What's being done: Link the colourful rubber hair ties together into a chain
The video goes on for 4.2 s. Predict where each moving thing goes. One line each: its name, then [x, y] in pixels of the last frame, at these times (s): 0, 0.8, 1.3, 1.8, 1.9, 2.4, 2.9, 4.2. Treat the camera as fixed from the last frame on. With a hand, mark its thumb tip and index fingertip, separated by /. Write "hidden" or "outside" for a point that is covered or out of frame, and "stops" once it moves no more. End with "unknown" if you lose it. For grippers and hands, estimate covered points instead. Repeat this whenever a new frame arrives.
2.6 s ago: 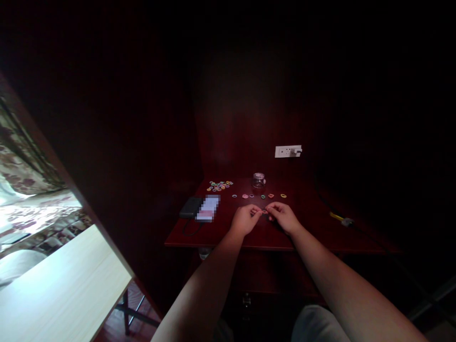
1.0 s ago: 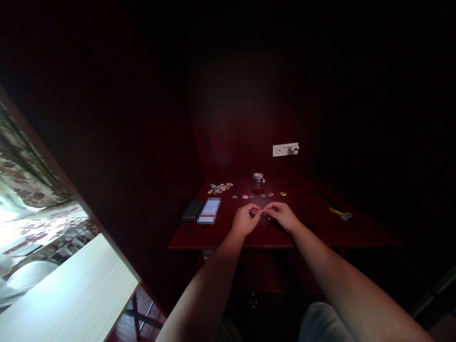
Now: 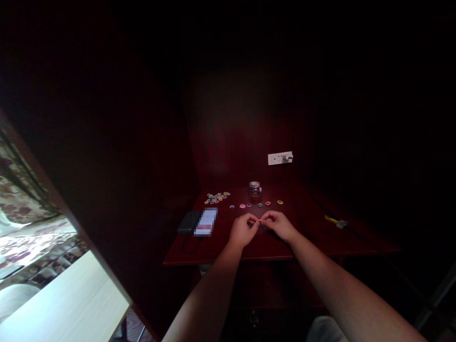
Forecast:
orange hair tie: [260, 222] [260, 221] [260, 220] [261, 220] [261, 221] [271, 201] [267, 200] hidden
left hand: [258, 223]/[258, 221] [258, 223]/[258, 223] [257, 222]/[259, 220] [258, 222]/[259, 219] [258, 222]/[259, 219] [255, 220]/[255, 217] [255, 218]/[254, 217] [212, 197]/[212, 196]
right hand: [260, 221]/[262, 222] [261, 220]/[263, 221] [262, 219]/[263, 221] [262, 219]/[263, 221] [262, 219]/[263, 221] [274, 199]/[273, 202] [270, 199]/[269, 200] [267, 201]/[265, 198]

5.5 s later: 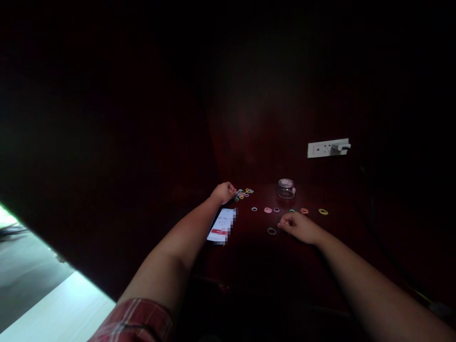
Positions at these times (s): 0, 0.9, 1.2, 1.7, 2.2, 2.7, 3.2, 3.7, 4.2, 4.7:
pink hair tie: [236, 192] [286, 252] [286, 254] [283, 250] [282, 247] [284, 248] [281, 248] stops
left hand: [235, 194]/[234, 192] [287, 260]/[283, 254] [289, 264]/[284, 254] [283, 253]/[283, 249] [283, 252]/[285, 253] [283, 251]/[286, 253] [279, 247]/[284, 252] [282, 254]/[281, 251] stops
right hand: [277, 224]/[282, 229] [289, 256]/[286, 253] [288, 257]/[286, 255] [284, 258]/[285, 249] [284, 247]/[284, 248] [288, 244]/[290, 247] [284, 251]/[283, 250] [283, 252]/[286, 252] [283, 255]/[287, 254] [283, 256]/[288, 254]

